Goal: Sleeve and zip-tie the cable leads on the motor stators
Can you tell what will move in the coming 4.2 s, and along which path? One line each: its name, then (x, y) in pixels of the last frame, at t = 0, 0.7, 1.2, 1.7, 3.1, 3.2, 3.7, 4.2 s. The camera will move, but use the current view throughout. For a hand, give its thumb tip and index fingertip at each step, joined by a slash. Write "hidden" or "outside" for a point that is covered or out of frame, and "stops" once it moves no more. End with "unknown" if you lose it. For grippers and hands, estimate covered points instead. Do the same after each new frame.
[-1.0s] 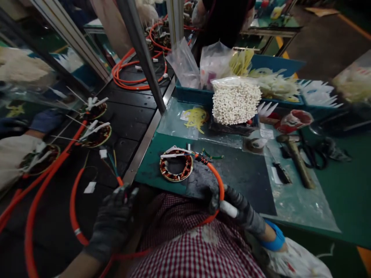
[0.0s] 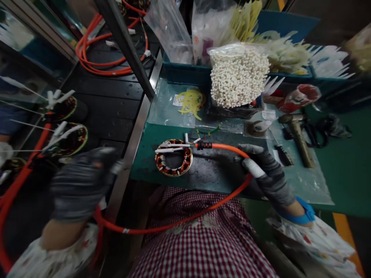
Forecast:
motor stator with orange cable: (174, 158) (178, 153) (176, 145) (187, 154) (179, 152) (179, 152) (182, 153) (176, 148)
curved yellow insulating strip: hidden hidden hidden hidden (182, 96) (195, 118) (221, 142) (166, 160)
left hand: (121, 163)/(119, 153) (209, 133)/(202, 124) (203, 160)/(203, 156) (210, 156)/(210, 147) (175, 102)/(177, 99) (184, 119)/(190, 111) (191, 148)/(200, 149) (181, 144)/(177, 138)
right hand: (243, 158)/(238, 148) (228, 148)/(219, 137) (215, 153)/(209, 146) (221, 166)/(224, 161) (206, 147)/(216, 129) (204, 144)/(209, 129) (230, 136)/(212, 140) (168, 161)/(169, 155)

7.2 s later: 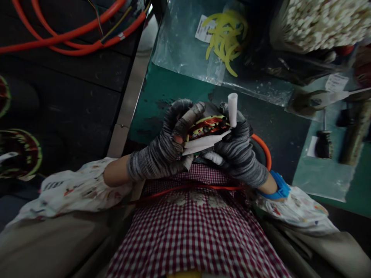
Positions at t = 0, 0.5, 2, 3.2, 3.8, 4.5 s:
motor stator with orange cable: (206, 134) (211, 131) (197, 110) stops
left hand: (199, 161)/(202, 106) (205, 146)/(210, 103) (188, 129)/(213, 128) (203, 135)/(202, 127) (205, 133)/(209, 125) (203, 135)/(208, 127)
right hand: (204, 155)/(203, 129) (215, 140)/(229, 106) (213, 111)/(203, 110) unknown

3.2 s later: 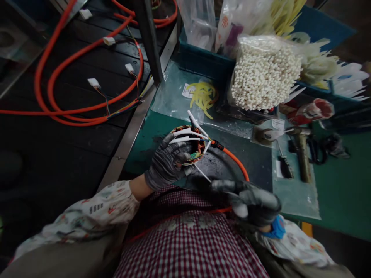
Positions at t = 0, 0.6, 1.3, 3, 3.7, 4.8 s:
motor stator with orange cable: (188, 145) (185, 144) (186, 146) (188, 153) (188, 144) (190, 145)
white zip tie: hidden (193, 163) (194, 160) (207, 150) (207, 133) (208, 133)
left hand: (192, 164)/(191, 157) (193, 162)/(196, 155) (192, 163)/(196, 157) (169, 158)/(180, 165) (188, 162)/(189, 158) (195, 163)/(189, 158)

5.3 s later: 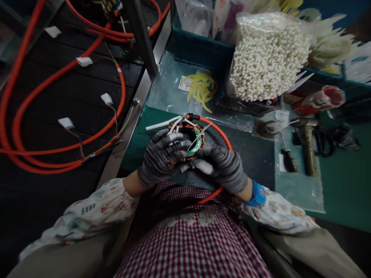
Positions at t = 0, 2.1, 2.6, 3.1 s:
motor stator with orange cable: (187, 141) hidden (190, 147) (188, 162)
white zip tie: (205, 129) hidden (210, 159) (203, 176)
white zip tie: (191, 161) hidden (187, 178) (190, 193)
small white glue bottle: (275, 127) (277, 122) (202, 170) (200, 176)
right hand: (189, 158)/(191, 148) (277, 123)/(282, 126) (198, 174)/(195, 163) (192, 179)/(194, 171)

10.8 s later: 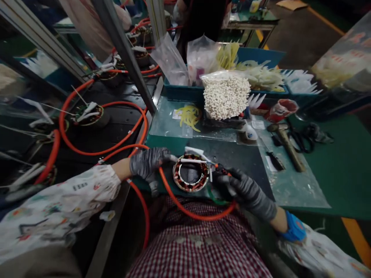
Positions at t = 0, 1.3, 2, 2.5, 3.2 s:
motor stator with orange cable: (191, 173) (198, 166) (188, 166) (189, 165) (192, 166)
curved yellow insulating strip: hidden hidden hidden (173, 121) (219, 154)
left hand: (172, 187)/(176, 160) (217, 172)/(225, 151) (182, 124)/(176, 122) (172, 121)/(169, 121) (193, 163)/(207, 163)
right hand: (224, 184)/(216, 179) (223, 187)/(218, 182) (221, 148)/(216, 148) (219, 146)/(212, 148) (215, 153)/(207, 153)

